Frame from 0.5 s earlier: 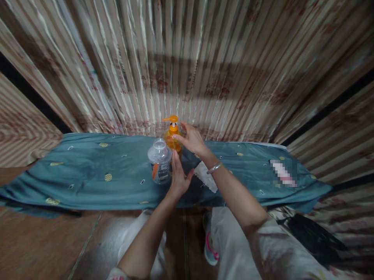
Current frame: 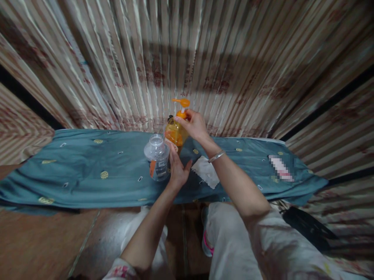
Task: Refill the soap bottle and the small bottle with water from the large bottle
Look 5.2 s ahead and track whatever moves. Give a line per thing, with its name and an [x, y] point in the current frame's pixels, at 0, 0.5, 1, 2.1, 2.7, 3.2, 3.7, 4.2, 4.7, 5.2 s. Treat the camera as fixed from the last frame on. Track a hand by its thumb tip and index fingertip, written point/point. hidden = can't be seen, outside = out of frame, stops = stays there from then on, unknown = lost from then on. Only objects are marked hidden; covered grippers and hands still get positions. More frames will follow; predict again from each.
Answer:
orange soap bottle: [177, 134] [183, 143] stops
orange pump with white tube: [183, 110] [186, 124] [184, 128] [186, 130] [187, 130] [188, 129] [189, 129] [188, 130] [189, 130] [209, 115]
right hand: [173, 119]/[176, 118] [176, 131]/[181, 130] [173, 136]/[177, 133] [175, 136]/[181, 128] [173, 136]/[183, 131] [175, 135]/[186, 131] [175, 136]/[184, 132] [177, 136]/[182, 132] [175, 136]/[183, 133] [193, 121]/[199, 114]

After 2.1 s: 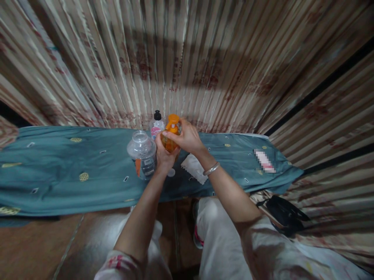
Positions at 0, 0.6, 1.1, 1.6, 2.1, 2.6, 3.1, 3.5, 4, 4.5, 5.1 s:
orange pump with white tube: [174, 126] [174, 127] [175, 126] [175, 125] [175, 126] [175, 126] [193, 110] [268, 91] [241, 143] [222, 160] [221, 160]
right hand: [162, 133]/[168, 125] [160, 132]/[171, 127] [162, 131]/[173, 127] [162, 133]/[172, 128] [164, 133]/[169, 129] [162, 133]/[170, 130] [179, 116]/[185, 109] [257, 96]/[249, 92] [227, 144]/[232, 135] [224, 162]/[217, 162] [222, 161]/[212, 153]

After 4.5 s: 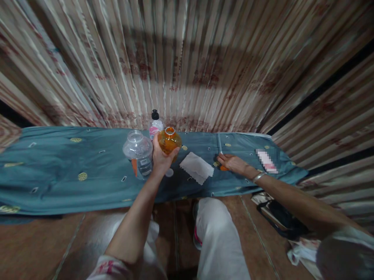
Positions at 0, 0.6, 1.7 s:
left hand: [177, 148]/[157, 129] [180, 149]/[158, 129] [187, 167]/[170, 144]
right hand: [224, 162]/[216, 162] [222, 161]/[212, 153] unknown

